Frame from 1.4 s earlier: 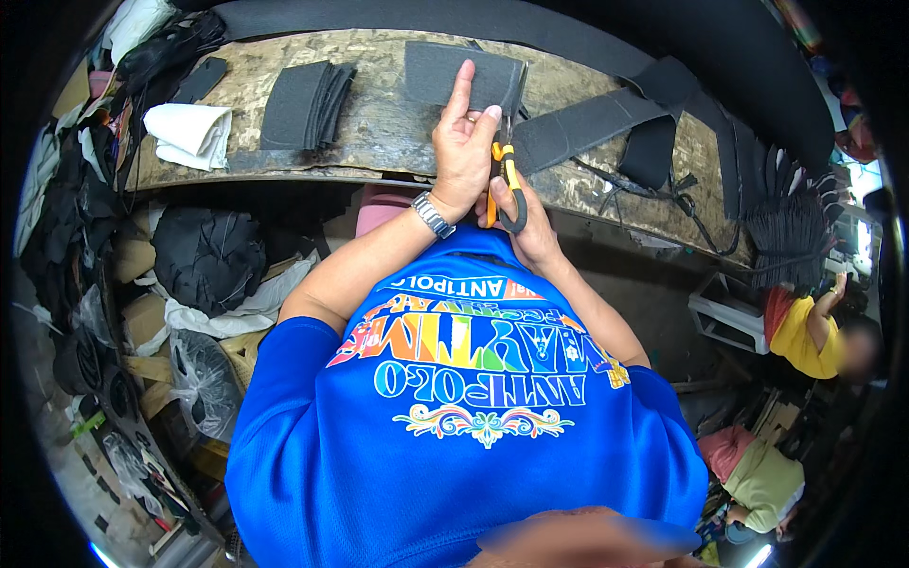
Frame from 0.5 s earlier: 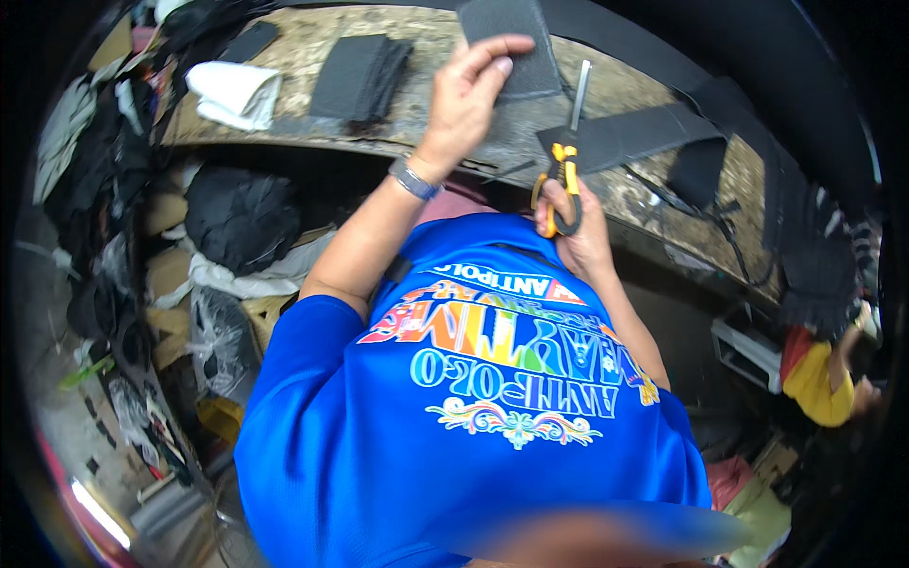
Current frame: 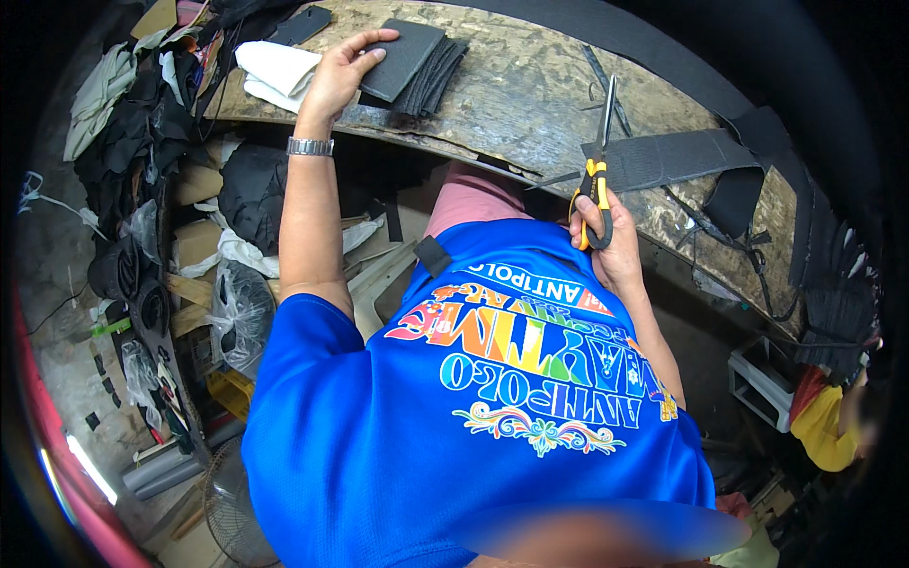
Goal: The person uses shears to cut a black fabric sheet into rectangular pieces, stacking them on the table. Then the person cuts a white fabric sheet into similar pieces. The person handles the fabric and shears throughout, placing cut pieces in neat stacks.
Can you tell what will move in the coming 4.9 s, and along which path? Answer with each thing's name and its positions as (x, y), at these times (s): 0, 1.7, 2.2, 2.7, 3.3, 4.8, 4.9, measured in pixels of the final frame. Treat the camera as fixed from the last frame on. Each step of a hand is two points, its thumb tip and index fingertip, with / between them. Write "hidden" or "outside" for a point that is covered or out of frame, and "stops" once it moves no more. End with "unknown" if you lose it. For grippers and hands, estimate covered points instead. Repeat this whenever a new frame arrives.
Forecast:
yellow and black shears: (598, 168) (638, 240) (637, 236) (649, 209) (652, 176) (656, 209) (658, 217)
long black fabric strip: (739, 149) (726, 154) (722, 162) (728, 132) (728, 132) (720, 145) (725, 148)
black rectangular fabric piece: hidden hidden hidden (597, 189) (567, 176) (387, 69) (387, 69)
left hand: (385, 53)/(397, 34) (594, 193)/(627, 179) (591, 194)/(625, 183) (603, 191)/(624, 157) (563, 168)/(587, 146) (648, 150)/(641, 117) (652, 145)/(644, 112)
right hand: (578, 196)/(579, 201) (632, 269)/(628, 269) (629, 265)/(630, 266) (627, 239)/(631, 233) (612, 218)/(622, 198) (631, 230)/(630, 231) (635, 238)/(630, 240)

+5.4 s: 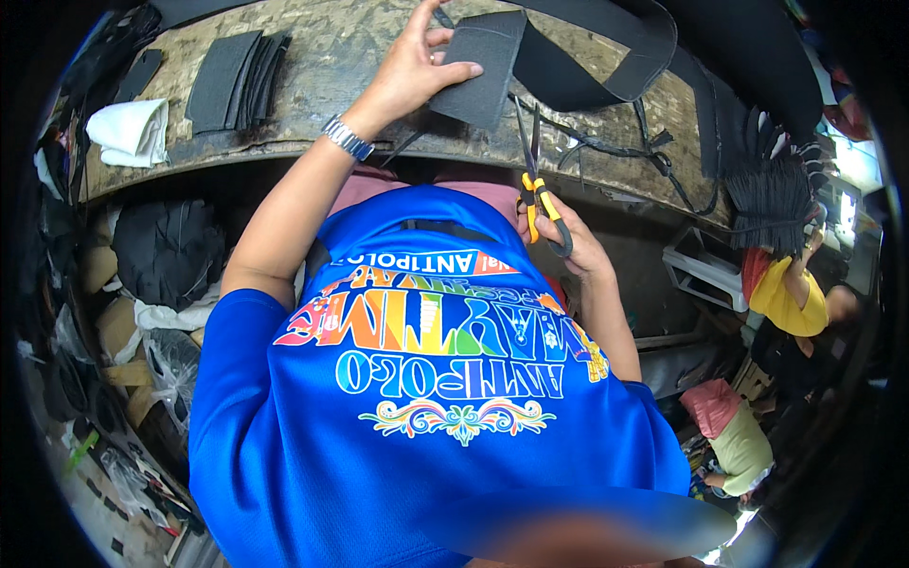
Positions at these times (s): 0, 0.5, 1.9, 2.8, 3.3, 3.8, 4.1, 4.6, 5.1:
yellow and black shears: (533, 179) (499, 163) (487, 170) (485, 162) (530, 156) (572, 161) (527, 214) (524, 186) (521, 177)
long black fabric strip: (575, 85) (547, 88) (543, 110) (588, 107) (588, 107) (590, 114) (587, 78) (582, 107) (586, 108)
left hand: (476, 66)/(468, 25) (414, 141)/(454, 128) (393, 155)/(437, 140) (222, 63)/(225, 37) (443, 75)/(439, 48) (471, 111)/(478, 77) (477, 109)/(489, 89) (479, 138)/(498, 120) (478, 141)/(496, 126)
right hand: (530, 216)/(521, 208) (512, 204)/(503, 193) (496, 211)/(500, 201) (484, 202)/(495, 194) (523, 192)/(521, 188) (574, 185)/(549, 194) (537, 245)/(528, 238) (527, 220)/(522, 220) (517, 211)/(521, 213)

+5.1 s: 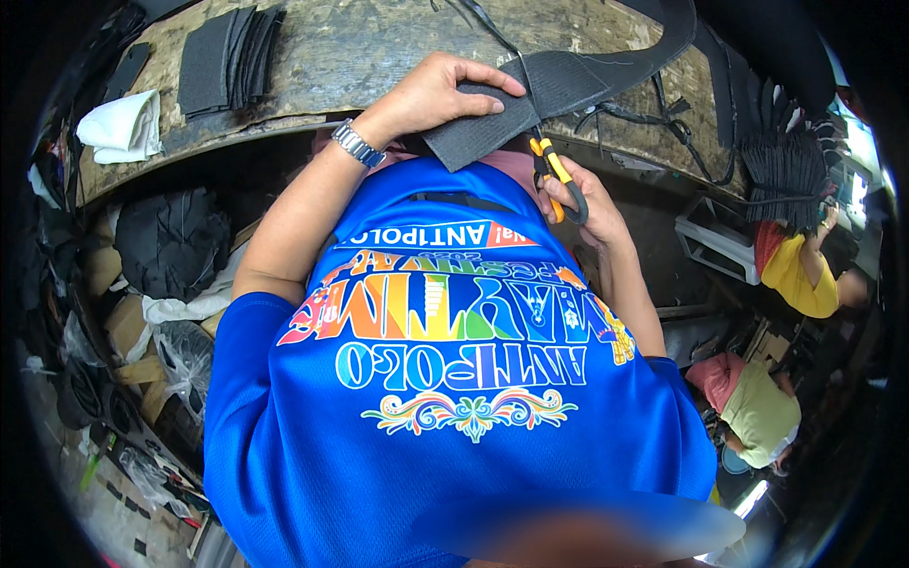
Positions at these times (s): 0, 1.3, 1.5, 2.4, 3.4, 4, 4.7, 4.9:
yellow and black shears: (541, 145) (537, 71) (515, 74) (629, 63) (606, 98) (542, 154) (541, 158) (539, 149)
long black fabric strip: (611, 74) (677, 41) (677, 41) (658, 57) (659, 80) (614, 78) (606, 77) (651, 75)
black rectangular fabric piece: hidden (235, 31) (207, 56) stops
left hand: (496, 108)/(514, 92) (219, 20)/outside (188, 48)/(177, 33) (548, 98)/(547, 65) (520, 43)/(527, 31) (477, 108)/(498, 91) (473, 109)/(501, 90) (475, 115)/(501, 98)
right hand: (539, 180)/(542, 182) (497, 113)/(507, 98) (483, 123)/(496, 108) (615, 82)/(606, 89) (615, 133)/(579, 130) (558, 194)/(535, 182) (548, 194)/(547, 192) (545, 186)/(544, 184)

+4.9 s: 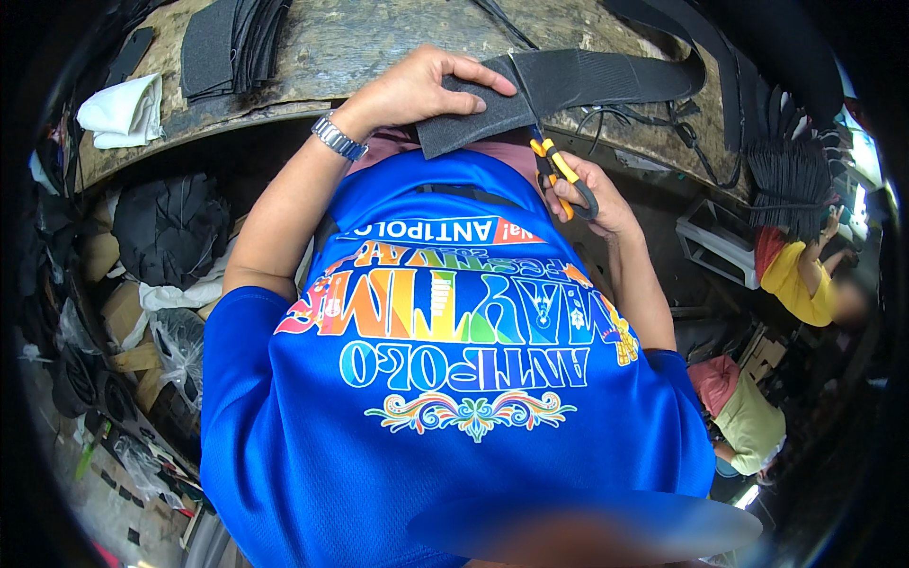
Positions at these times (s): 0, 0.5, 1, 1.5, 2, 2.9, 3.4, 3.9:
yellow and black shears: (543, 146) (545, 101) (525, 101) (524, 102) (523, 102) (542, 93) (538, 88) (527, 90)
black rectangular fabric piece: (473, 109) (483, 18) outside (466, 1) (468, 5) (500, 50) outside (205, 47)
left hand: (478, 109)/(506, 92) (498, 36)/outside (499, 39)/outside (496, 49)/outside (497, 50)/outside (508, 93)/(529, 21) outside (207, 27)/(201, 4)
right hand: (548, 185)/(547, 182) (544, 136)/(526, 137) (522, 144)/(506, 135) (525, 145)/(504, 135) (514, 140)/(506, 138) (521, 124)/(513, 128) (523, 121)/(516, 127) (512, 126)/(508, 127)

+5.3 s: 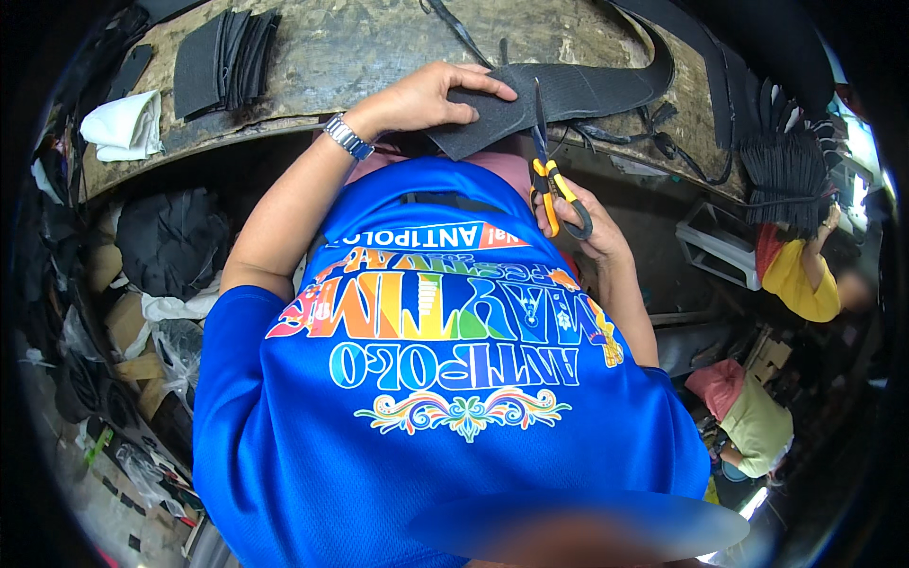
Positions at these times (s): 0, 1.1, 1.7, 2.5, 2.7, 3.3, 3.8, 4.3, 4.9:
yellow and black shears: (544, 165) (541, 156) (637, 86) (509, 104) (508, 102) (506, 103) (506, 105) (513, 99) (514, 88)
long black fabric strip: (604, 89) (604, 93) (633, 81) stops
black rectangular fabric piece: hidden (480, 124) (544, 98) (468, 34) (466, 34) (466, 39) (467, 41) (471, 53) (436, 54)
left hand: (470, 121)/(513, 96) (467, 129)/(520, 105) (522, 111)/(546, 67) (488, 55)/(485, 0) (485, 58)/(484, 2) (482, 63)/(483, 4) (483, 67)/(484, 8) (484, 80)/(487, 19) (440, 56)/(447, 7)
right hand: (550, 199)/(540, 199) (538, 192)/(540, 193) (560, 106)/(591, 83) (499, 141)/(492, 140) (497, 140)/(492, 138) (493, 139)/(495, 141) (489, 140)/(493, 142) (498, 130)/(490, 135) (502, 120)/(497, 128)

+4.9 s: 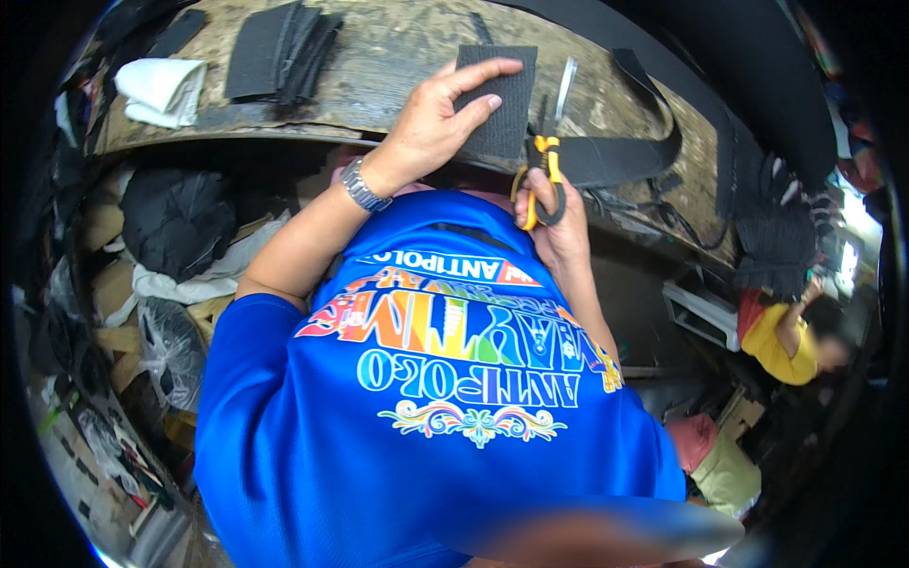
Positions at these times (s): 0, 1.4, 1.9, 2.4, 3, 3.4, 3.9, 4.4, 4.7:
yellow and black shears: (548, 143) (591, 212) (563, 233) (558, 238) (549, 210) (547, 207) (548, 209) (555, 176) (605, 124)
long black fabric strip: (658, 155) (653, 157) (639, 155) (633, 136) (561, 127) (548, 133) (543, 130) (589, 116) (589, 116)
black rectangular fabric piece: (493, 101) (264, 57) stops
black rectangular fabric piece: hidden hidden hidden hidden hidden hidden hidden (488, 166) (543, 131)
left hand: (493, 103)/(510, 58) (567, 162)/(566, 123) (560, 151)/(565, 122) (568, 123)/(574, 103) (492, 156)/(515, 151) (481, 157)/(508, 152) (480, 157)/(508, 153) (500, 159)/(521, 150) (524, 156)/(539, 141)
right hand: (533, 171)/(526, 177) (576, 241)/(569, 239) (555, 261)/(551, 261) (550, 270)/(547, 260) (554, 253)/(545, 237) (553, 248)/(549, 236) (547, 246)/(552, 238) (533, 210)/(542, 199) (541, 159)/(555, 128)

